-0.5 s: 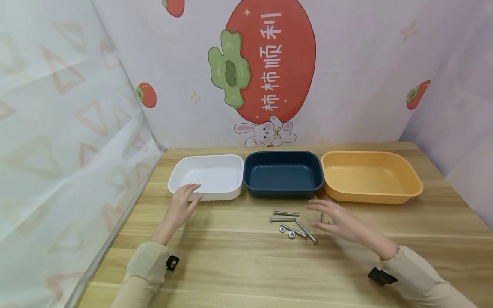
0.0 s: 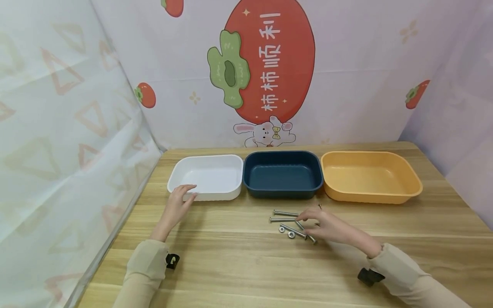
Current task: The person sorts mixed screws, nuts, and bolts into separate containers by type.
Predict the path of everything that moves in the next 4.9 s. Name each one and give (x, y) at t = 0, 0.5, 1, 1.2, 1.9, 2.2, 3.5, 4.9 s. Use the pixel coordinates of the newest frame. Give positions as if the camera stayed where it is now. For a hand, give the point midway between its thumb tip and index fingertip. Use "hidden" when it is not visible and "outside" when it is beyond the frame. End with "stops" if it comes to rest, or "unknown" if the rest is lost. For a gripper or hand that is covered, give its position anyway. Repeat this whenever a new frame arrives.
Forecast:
silver hex nut: (291, 234) (291, 234) (291, 234) (291, 234) (292, 235) (290, 230) (252, 200) (232, 186)
right hand: (300, 227) (293, 235) (292, 237) (292, 238) (290, 239) (287, 233) (251, 203) (229, 187)

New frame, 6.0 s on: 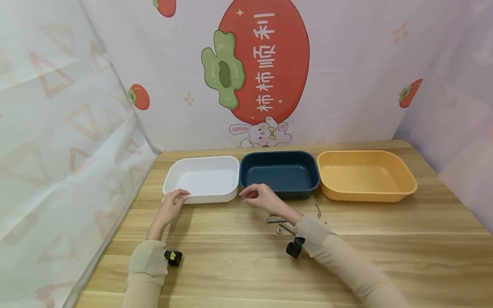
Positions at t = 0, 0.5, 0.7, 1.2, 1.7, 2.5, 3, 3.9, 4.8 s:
silver hex nut: (279, 230) (279, 230) (279, 230) (279, 230) (279, 230) (279, 230) (279, 230) (278, 229) (265, 217)
right hand: (242, 199) (250, 208) (254, 213) (264, 221) (272, 229) (277, 231) (278, 233) (277, 234) (264, 219)

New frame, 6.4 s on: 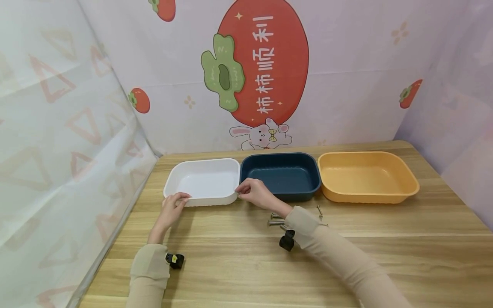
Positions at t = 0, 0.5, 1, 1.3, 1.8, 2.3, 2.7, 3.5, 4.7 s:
left hand: (188, 199) (187, 199) (188, 199) (188, 199) (188, 199) (199, 194) (216, 192) (244, 193) (255, 196)
right hand: (237, 195) (236, 190) (232, 187) (231, 187) (240, 188) (255, 195) (268, 203) (293, 217) (301, 233)

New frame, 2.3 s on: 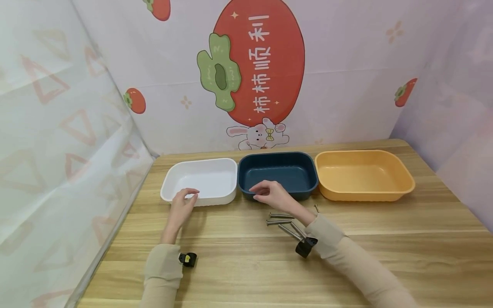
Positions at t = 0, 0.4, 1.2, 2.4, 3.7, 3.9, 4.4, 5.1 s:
long silver bolt: (299, 231) (299, 231) (299, 231) (302, 234) (302, 232) (303, 231) (305, 226) (297, 209)
left hand: (196, 195) (213, 192) (241, 192) (252, 195) stops
right hand: (252, 195) (265, 203) (290, 216) (298, 232) (299, 231) (299, 230) (298, 223) (297, 208)

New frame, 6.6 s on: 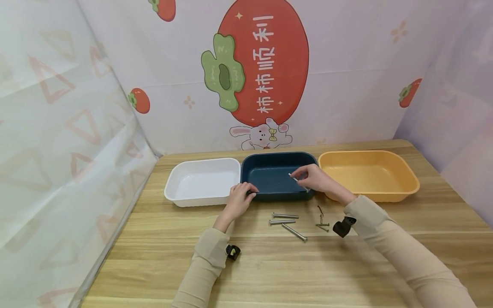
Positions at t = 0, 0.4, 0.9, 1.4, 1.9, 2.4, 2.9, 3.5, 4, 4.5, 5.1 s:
right hand: (295, 180) (296, 175) (297, 178) (295, 188) (296, 203) (296, 217) (294, 226) (294, 233) stops

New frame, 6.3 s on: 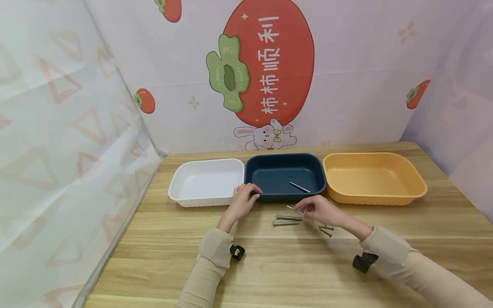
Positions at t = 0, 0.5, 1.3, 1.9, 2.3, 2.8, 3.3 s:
long silver bolt: (299, 212) (297, 201) (296, 182) (298, 178) (297, 178) (285, 191) (285, 191)
right hand: (301, 214) (296, 203) (296, 183) (297, 178) (295, 177) (295, 175) (294, 180)

